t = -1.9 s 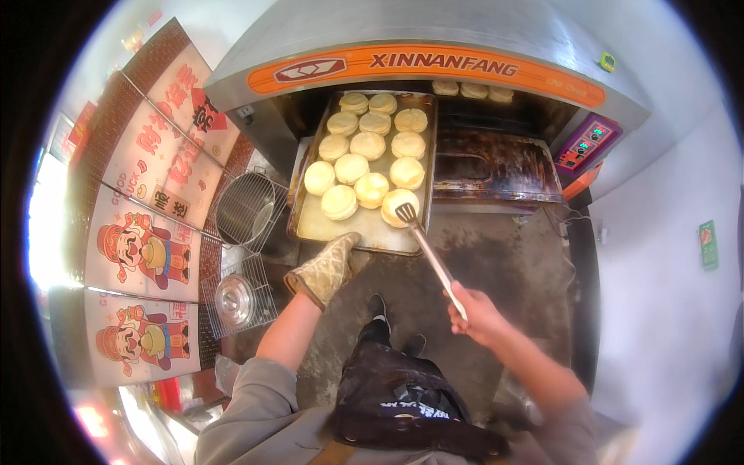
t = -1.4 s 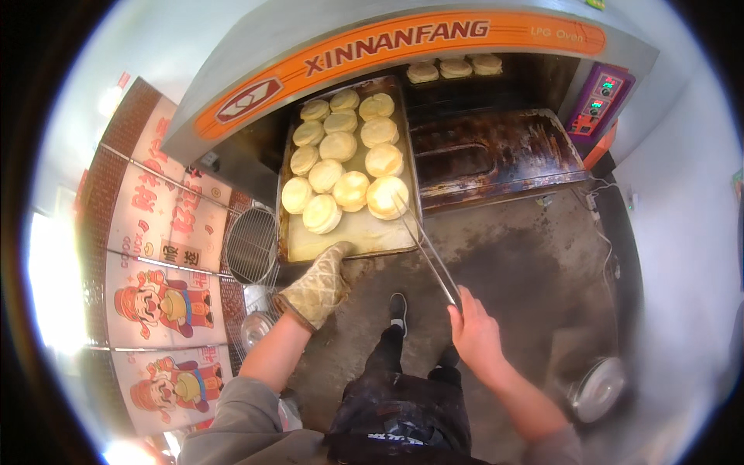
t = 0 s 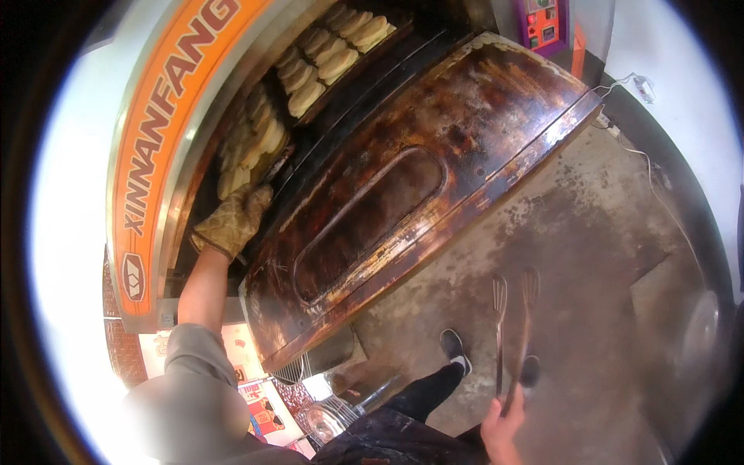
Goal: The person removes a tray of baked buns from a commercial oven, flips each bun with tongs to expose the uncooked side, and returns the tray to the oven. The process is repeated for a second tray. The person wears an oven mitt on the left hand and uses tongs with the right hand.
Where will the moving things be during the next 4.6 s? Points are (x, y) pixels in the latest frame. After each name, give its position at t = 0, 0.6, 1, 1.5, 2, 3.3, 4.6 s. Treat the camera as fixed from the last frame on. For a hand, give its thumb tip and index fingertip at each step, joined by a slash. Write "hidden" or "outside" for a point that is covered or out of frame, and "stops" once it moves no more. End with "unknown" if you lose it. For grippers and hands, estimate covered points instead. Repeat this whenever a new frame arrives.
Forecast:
metal tongs: (513, 343) (544, 325) (588, 218) (611, 157) (595, 119) (450, 36) (453, 19)
baking tray of buns: (331, 56) (331, 56) (340, 58) (353, 62) (371, 68) (399, 96) (412, 155)
left hand: (259, 197)/(258, 189) (289, 128)/(276, 113) (336, 92)/(326, 87) (347, 120)/(340, 121) (414, 169)/(403, 181) (528, 255)/(500, 241) (506, 283)/(501, 258)
right hand: (492, 399)/(514, 380) (504, 385)/(524, 366) (584, 288)/(599, 283) (639, 226)/(649, 217) (648, 200)/(652, 190) (441, 22)/(464, 44) (518, 24)/(511, 18)

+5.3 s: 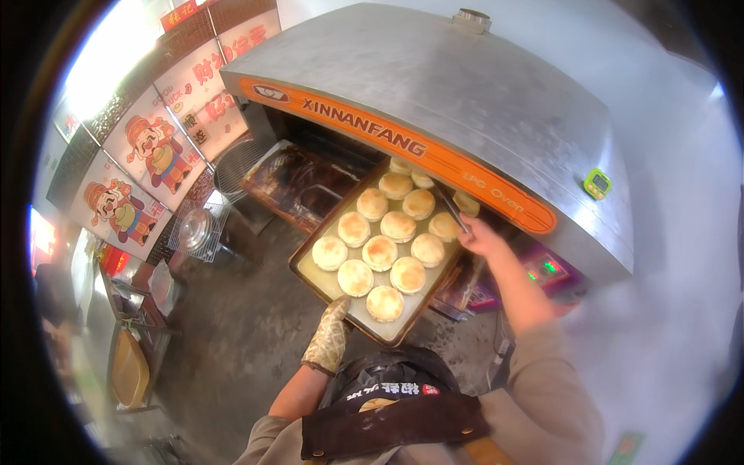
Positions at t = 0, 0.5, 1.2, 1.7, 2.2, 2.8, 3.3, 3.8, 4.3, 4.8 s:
metal tongs: (450, 206) (462, 199) (436, 193) (429, 193) (436, 187) (459, 270) (462, 257) (466, 264) (439, 237) (449, 233)
round bun: (423, 178) (435, 183) stops
right hand: (462, 213)/(460, 221) (472, 231)/(480, 213) (452, 205)/(449, 212) (438, 201)/(437, 206) (454, 224)/(453, 201) (471, 293)/(466, 301) (464, 295)/(476, 283) (475, 300)/(485, 288) (451, 259)/(445, 267) (455, 271)/(468, 254)

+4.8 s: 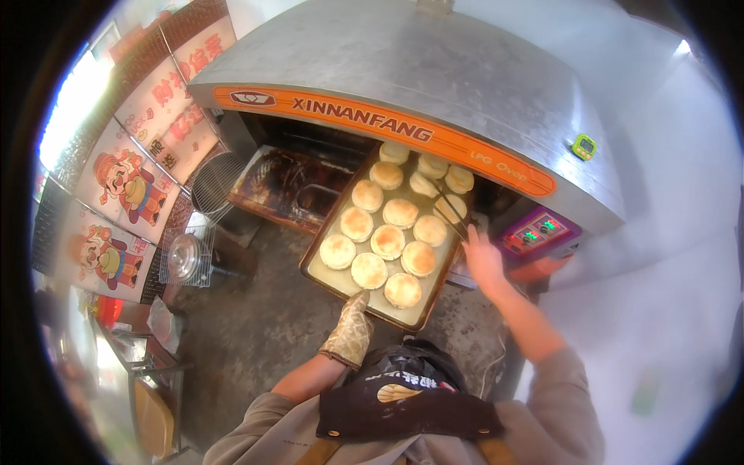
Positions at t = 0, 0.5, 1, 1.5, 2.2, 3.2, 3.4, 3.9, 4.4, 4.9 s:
metal tongs: (450, 210) (422, 207) (401, 195) (421, 196) (452, 261) (468, 267) (447, 238) (445, 219) (449, 217) (420, 227)
round bun: (430, 230) (430, 230) (430, 230) (430, 230) (426, 218) (438, 230) (446, 227) stops
right hand: (462, 245)/(471, 227) (447, 225)/(445, 234) (418, 211)/(415, 220) (438, 228)/(444, 208) (471, 284)/(460, 291) (483, 302)/(492, 283) (475, 253)/(473, 263) (478, 222)/(479, 232) (478, 223)/(479, 231) (454, 234)/(452, 243)

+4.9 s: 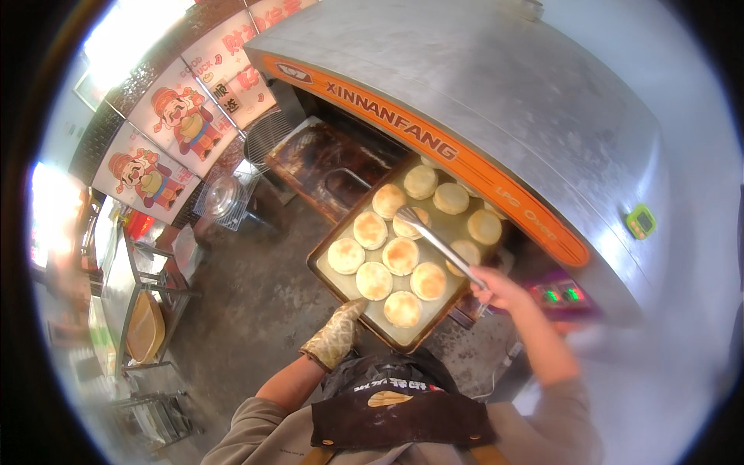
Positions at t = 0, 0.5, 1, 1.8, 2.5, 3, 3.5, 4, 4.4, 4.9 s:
metal tongs: (439, 245) (426, 231) (463, 258) (453, 314) (428, 291) (424, 287) (458, 326) (451, 272) (440, 262) (418, 253)
round bun: (410, 222) (421, 219) (422, 213) stops
round bun: (428, 281) (428, 281) (428, 281) (429, 259) (432, 243) (433, 255) (438, 285) stops
right hand: (472, 266)/(467, 274) (452, 256)/(455, 243) (478, 304)/(490, 280) (465, 347)/(456, 353) (431, 321)/(420, 327) (416, 319)/(408, 321) (459, 374)/(479, 359) (481, 287)/(483, 299) (475, 274)/(472, 285) (447, 277)/(452, 265)

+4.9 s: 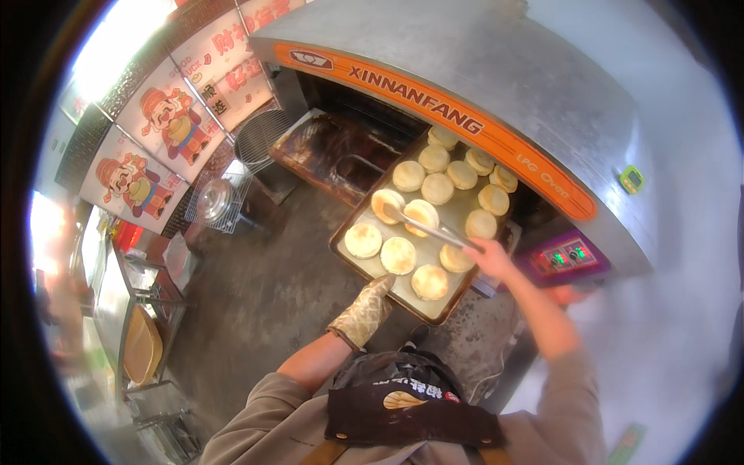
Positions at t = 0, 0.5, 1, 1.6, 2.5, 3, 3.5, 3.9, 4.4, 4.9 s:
metal tongs: (434, 229) (466, 274) (460, 324) (444, 294) (455, 299) (448, 263) (450, 259) (450, 260) (441, 268) (408, 254)
left hand: (392, 276)/(400, 272) (394, 276)/(403, 271) (394, 277)/(403, 273) (390, 276)/(397, 272) (391, 271)/(398, 264) (386, 272)/(393, 263) stops
right hand: (464, 249)/(466, 239) (487, 318)/(500, 295) (482, 355)/(476, 364) (473, 325)/(469, 327) (479, 339)/(485, 326) (487, 267)/(487, 277) (490, 261)/(490, 272) (493, 263)/(491, 271) (482, 272)/(480, 280) (444, 260)/(447, 270)

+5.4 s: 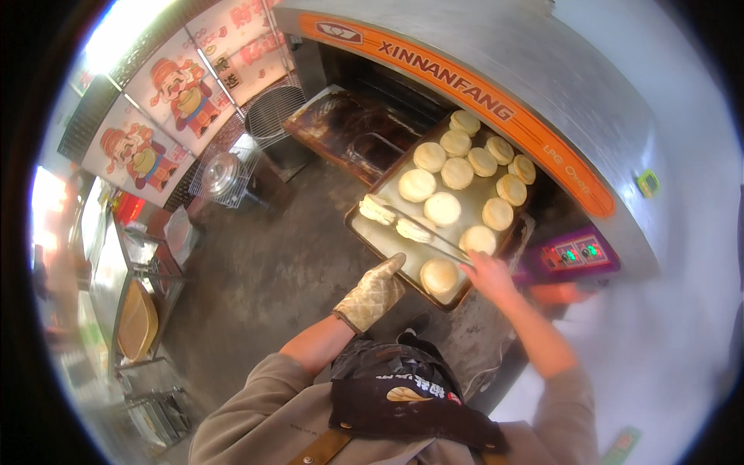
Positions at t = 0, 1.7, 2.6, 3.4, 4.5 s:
metal tongs: (425, 235) (518, 212) (485, 210) (461, 215) (425, 286)
baking tray of buns: (452, 195) (452, 194) (453, 197) (456, 200) (483, 195)
round bun: (511, 189) (511, 189) (490, 179) (515, 192) (515, 192)
left hand: (397, 255)/(408, 251) (405, 259)/(415, 258) (407, 256)/(415, 254) (408, 253)/(415, 257) (435, 225)/(435, 231)
right hand: (461, 267)/(469, 252) (525, 222)/(510, 225) (479, 233)/(462, 231) (452, 241)/(436, 240) (409, 318)/(421, 319)

